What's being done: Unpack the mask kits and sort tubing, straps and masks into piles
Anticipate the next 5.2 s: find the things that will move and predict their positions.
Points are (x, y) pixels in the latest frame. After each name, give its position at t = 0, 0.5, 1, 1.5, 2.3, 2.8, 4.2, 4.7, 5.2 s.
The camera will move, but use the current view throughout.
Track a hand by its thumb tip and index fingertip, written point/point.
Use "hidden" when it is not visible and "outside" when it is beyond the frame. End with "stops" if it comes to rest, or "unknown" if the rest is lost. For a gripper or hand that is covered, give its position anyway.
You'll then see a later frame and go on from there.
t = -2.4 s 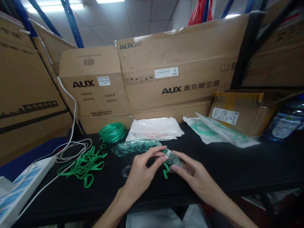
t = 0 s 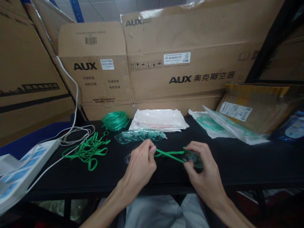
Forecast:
clear green oxygen mask: (192, 158) (187, 163) (187, 162) (183, 167) (189, 161) (189, 156) (188, 156) (180, 157) (180, 150)
green elastic strap: (169, 155) (178, 160) (167, 156) (166, 161) (174, 166) (167, 156) (83, 142) hidden hidden
left hand: (152, 147)/(153, 154) (175, 171)/(178, 164) (160, 154)/(163, 159) (170, 164)/(170, 155) (168, 171)/(168, 179) (166, 154)/(169, 156) (80, 143)/(92, 128) (178, 160)/(177, 162) (174, 151)/(177, 154)
right hand: (191, 158)/(187, 151) (183, 162)/(177, 155) (186, 163)/(179, 153) (180, 168)/(173, 157) (181, 155)/(182, 156) (185, 151)/(186, 152) (184, 152)/(185, 150) (177, 158)/(178, 152) (179, 154)/(175, 145)

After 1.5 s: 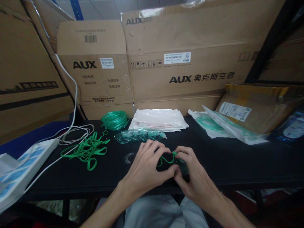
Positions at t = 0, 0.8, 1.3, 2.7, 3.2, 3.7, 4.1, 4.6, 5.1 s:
clear green oxygen mask: (183, 167) (189, 161) (189, 156) (188, 156) (180, 156) (180, 150) (183, 155) (183, 158) (186, 158)
green elastic strap: (166, 160) (174, 166) (167, 156) (82, 142) hidden hidden hidden hidden hidden
left hand: (170, 164)/(170, 154) (168, 171)/(168, 178) (166, 154)/(169, 156) (79, 143)/(92, 127) (178, 160)/(177, 162) (174, 150)/(177, 153) (174, 153)/(178, 155) (176, 156)/(179, 157) (176, 154)/(175, 152)
right hand: (180, 168)/(173, 157) (181, 155)/(181, 155) (185, 151)/(186, 151) (184, 152)/(185, 150) (177, 158)/(178, 152) (179, 154)/(175, 145) (179, 156)/(175, 147) (179, 158)/(175, 148) (181, 155)/(176, 151)

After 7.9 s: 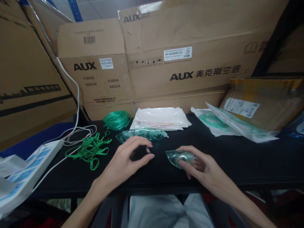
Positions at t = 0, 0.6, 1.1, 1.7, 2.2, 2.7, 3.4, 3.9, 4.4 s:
clear green oxygen mask: (181, 158) (182, 142) (163, 127) (157, 132) (156, 132) (157, 132) hidden hidden hidden
small metal nose clip: (148, 150) (131, 159) hidden hidden hidden hidden hidden hidden hidden
white and clear kit pouch: (239, 123) (239, 123) (239, 123) (239, 123) (239, 123) (237, 122) (203, 86) (152, 95) (148, 99)
left hand: (152, 156)/(151, 150) (137, 161)/(140, 151) (156, 131)/(157, 128) (155, 133)/(156, 129) (155, 132)/(157, 128) (154, 128)/(157, 124) (167, 118)/(166, 112) (151, 108)/(149, 108) (143, 111)/(141, 109)
right hand: (179, 161)/(176, 154) (182, 145)/(179, 134) (165, 129)/(166, 125) (164, 135)/(158, 125) (165, 136)/(157, 127) (201, 109)/(203, 108) (208, 91)/(206, 90) (160, 116)/(157, 113) (174, 106)/(172, 109)

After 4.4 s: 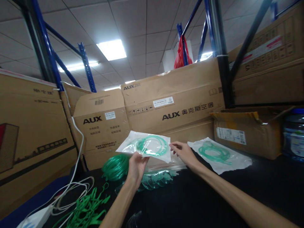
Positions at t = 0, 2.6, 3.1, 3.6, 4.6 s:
white and clear kit pouch: (145, 146) (161, 158) (168, 157) (164, 160) (158, 160)
coiled green tubing: (153, 146) (228, 183) (226, 188) (231, 197) outside
clear green oxygen mask: (135, 148) (195, 175) (194, 176) (190, 182) (171, 211)
green elastic strap: hidden (204, 183) (201, 184) (203, 195) outside
left hand: (142, 155)/(141, 153) (141, 150)/(139, 149) (156, 144)/(155, 142) (173, 164)/(166, 155) (187, 221)/(180, 205)
right hand: (170, 145)/(170, 148) (242, 179)/(242, 183) (239, 180)/(242, 193) (241, 182)/(252, 198) (185, 204)/(182, 203)

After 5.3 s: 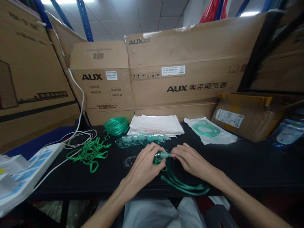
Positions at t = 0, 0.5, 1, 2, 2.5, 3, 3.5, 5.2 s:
coiled green tubing: (188, 175) (187, 175) (188, 170) (189, 166) (197, 165) (122, 105) (117, 120) (116, 121)
clear green oxygen mask: (159, 156) (151, 154) (152, 155) stops
left hand: (164, 160)/(166, 156) (155, 150)/(156, 149) (175, 159)/(176, 158) (190, 191)/(188, 173) (191, 179)/(188, 176) (116, 102)/(115, 103) (118, 125)/(117, 125) unknown
right hand: (173, 154)/(174, 161) (171, 157)/(170, 156) (190, 197)/(183, 183) (204, 191)/(190, 182) unknown

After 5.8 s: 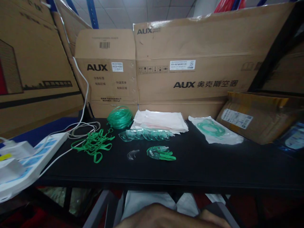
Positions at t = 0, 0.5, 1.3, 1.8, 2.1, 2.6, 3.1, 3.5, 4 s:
clear green oxygen mask: (157, 152) (157, 152) (160, 151) (158, 153) (158, 155) (161, 155) (166, 148) (164, 149) (167, 146)
green elastic strap: (166, 155) (166, 155) (164, 163) (164, 171) (164, 171) (164, 171) (163, 170) (162, 174) (159, 166)

